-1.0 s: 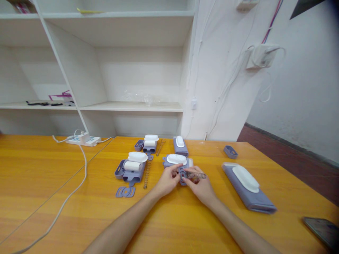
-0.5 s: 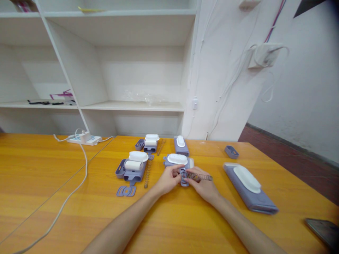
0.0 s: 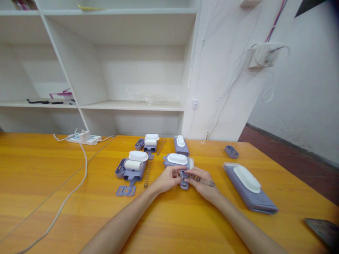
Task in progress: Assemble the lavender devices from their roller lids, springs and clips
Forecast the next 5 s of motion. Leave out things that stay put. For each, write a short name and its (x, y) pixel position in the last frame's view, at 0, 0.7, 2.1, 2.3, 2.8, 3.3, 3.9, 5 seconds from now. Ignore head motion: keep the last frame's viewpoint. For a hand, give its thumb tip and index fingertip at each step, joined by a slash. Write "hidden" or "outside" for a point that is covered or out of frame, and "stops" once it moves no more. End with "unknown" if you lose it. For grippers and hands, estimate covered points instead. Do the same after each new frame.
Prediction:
flat lavender slotted clip plate: (184, 179) (184, 176) (186, 174) (185, 175) (186, 173) (186, 173) (186, 174) (182, 168)
metal coil spring: (201, 180) (198, 171) (196, 181) (196, 178) (186, 189) (186, 181) (185, 189) (198, 176)
left hand: (187, 180)/(188, 169) (186, 175)/(187, 165) (186, 175)/(184, 166) (186, 175)/(184, 166) (188, 176)/(185, 165) (188, 175)/(187, 165) (187, 175)/(187, 164) (184, 172)/(180, 161)
right hand: (186, 180)/(184, 174) (189, 178)/(186, 171) (187, 174)/(190, 174) (187, 175)/(190, 175) (188, 175)/(190, 175) (189, 174)/(190, 175) (188, 173)/(188, 174) (184, 176)/(189, 163)

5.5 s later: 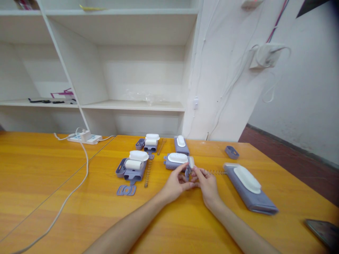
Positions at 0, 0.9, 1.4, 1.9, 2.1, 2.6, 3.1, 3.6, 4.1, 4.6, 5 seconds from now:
metal coil spring: (209, 172) (210, 173) (210, 175) (210, 177) (210, 177) (208, 176) (208, 177) (208, 175) (206, 174) (205, 175) (197, 167)
left hand: (195, 186)/(189, 163) (192, 187)/(188, 165) (195, 187)/(187, 166) (191, 179)/(185, 166) (190, 176)/(184, 162) (189, 174)/(187, 166) (190, 174)/(187, 165) (190, 174)/(187, 165) (191, 176)/(188, 166) (191, 175)/(188, 167) (188, 173)/(184, 164)
right hand: (195, 168)/(193, 171) (195, 170)/(192, 167) (194, 170)/(192, 169) (193, 171)/(191, 170) (193, 172)/(191, 170) (192, 171)/(190, 170) (192, 172)/(190, 171) (192, 171)/(190, 173) (192, 172)/(190, 173) (190, 172)/(188, 172) (187, 175)/(186, 169)

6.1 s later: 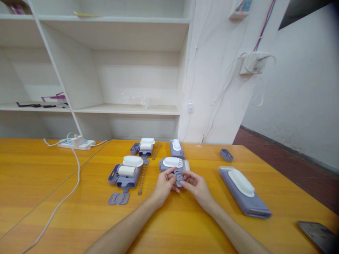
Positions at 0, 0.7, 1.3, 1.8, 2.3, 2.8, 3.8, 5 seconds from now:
flat lavender slotted clip plate: (179, 179) (180, 180) (180, 182) (181, 181) (180, 180) (180, 182) (180, 180) (182, 187)
metal coil spring: (180, 167) (181, 168) (180, 169) (193, 180) (179, 167) (183, 167) (183, 167) (189, 192)
left hand: (180, 175)/(177, 168) (180, 178)/(180, 168) (183, 181)/(182, 169) (184, 181)/(182, 169) (182, 180)/(181, 169) (182, 181)/(182, 171) (181, 179)/(181, 169) (180, 189)/(179, 177)
right hand: (182, 182)/(181, 174) (181, 181)/(181, 174) (182, 182)/(180, 175) (184, 181)/(181, 174) (182, 182)/(180, 173) (182, 181)/(180, 173) (183, 180)/(182, 172) (185, 186)/(185, 184)

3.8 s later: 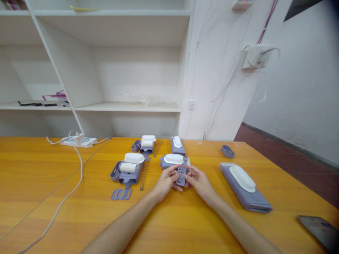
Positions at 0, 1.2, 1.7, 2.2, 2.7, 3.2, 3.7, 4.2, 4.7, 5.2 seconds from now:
flat lavender slotted clip plate: (181, 176) (183, 183) (183, 178) (183, 175) (180, 176) (180, 175) (180, 175) (180, 175) (181, 178) (181, 183)
metal coil spring: (184, 164) (190, 187) (192, 162) (190, 168) (180, 179) (182, 193) (182, 167) (181, 168) (191, 172) (196, 174)
left hand: (182, 175)/(182, 166) (181, 185)/(180, 173) (180, 179)/(178, 170) (180, 175)/(177, 167) (177, 170)/(175, 166) (177, 168)/(174, 167) (175, 168)/(172, 165) (175, 168)/(173, 166) (178, 170)/(176, 170) (176, 174)/(175, 169)
right hand: (184, 176)/(183, 168) (186, 182)/(186, 180) (187, 176)/(184, 174) (187, 178)/(184, 172) (183, 181)/(181, 172) (183, 180)/(182, 172) (183, 180)/(182, 171) (183, 180)/(182, 172) (188, 175)/(189, 163) (194, 173)/(194, 164)

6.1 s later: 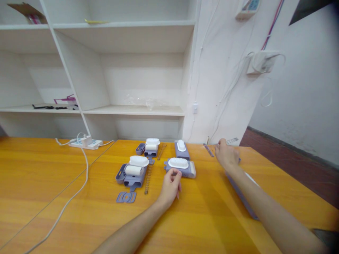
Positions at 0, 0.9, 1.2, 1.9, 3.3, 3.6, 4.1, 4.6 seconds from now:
flat lavender slotted clip plate: (209, 150) (202, 157) (182, 209) (224, 189) (222, 186) (222, 186) (220, 184) (217, 186)
metal coil spring: (225, 144) (212, 144) (183, 195) (206, 179) (204, 179) stops
lavender oval end cap: (237, 158) (201, 141) (178, 170) (181, 172) (183, 172) (183, 172) (184, 173) (186, 176)
left hand: (181, 172)/(181, 176) (179, 170)/(181, 174) (176, 168)/(178, 166) (177, 168)/(178, 168) (180, 170)/(181, 169) (180, 169)/(181, 169) (182, 170)/(183, 168) (185, 175)/(189, 178)
right hand: (218, 146)/(220, 146) (207, 148)/(206, 148) (183, 182)/(182, 189) (191, 172)/(191, 169) (189, 174)/(187, 171) (189, 174)/(187, 171) (188, 174)/(187, 172) (188, 175)/(187, 179)

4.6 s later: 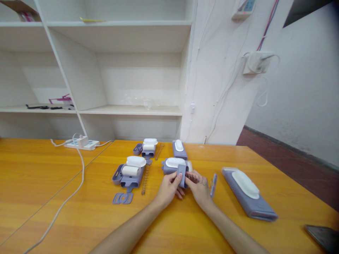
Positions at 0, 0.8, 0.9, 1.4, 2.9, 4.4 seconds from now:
flat lavender slotted clip plate: (213, 186) (214, 187) (214, 187) (212, 187) (204, 157) (193, 173)
metal coil spring: (199, 180) (198, 179) (198, 179) (198, 180) (193, 169) (179, 171)
lavender oval end cap: (182, 176) (180, 173) (180, 173) (182, 175) (177, 176) (164, 173)
lavender device body with white lid: (177, 166) (177, 166) (177, 166) (177, 166) (177, 166) (189, 158)
left hand: (182, 175)/(186, 178) (178, 170)/(180, 172) (178, 170)/(180, 172) (180, 173)/(182, 176) (187, 187)/(182, 174) (163, 164)/(171, 172)
right hand: (184, 175)/(183, 179) (184, 176)/(183, 171) (184, 176)/(183, 171) (184, 177)/(183, 177) (185, 180)/(187, 166) (194, 168)/(195, 157)

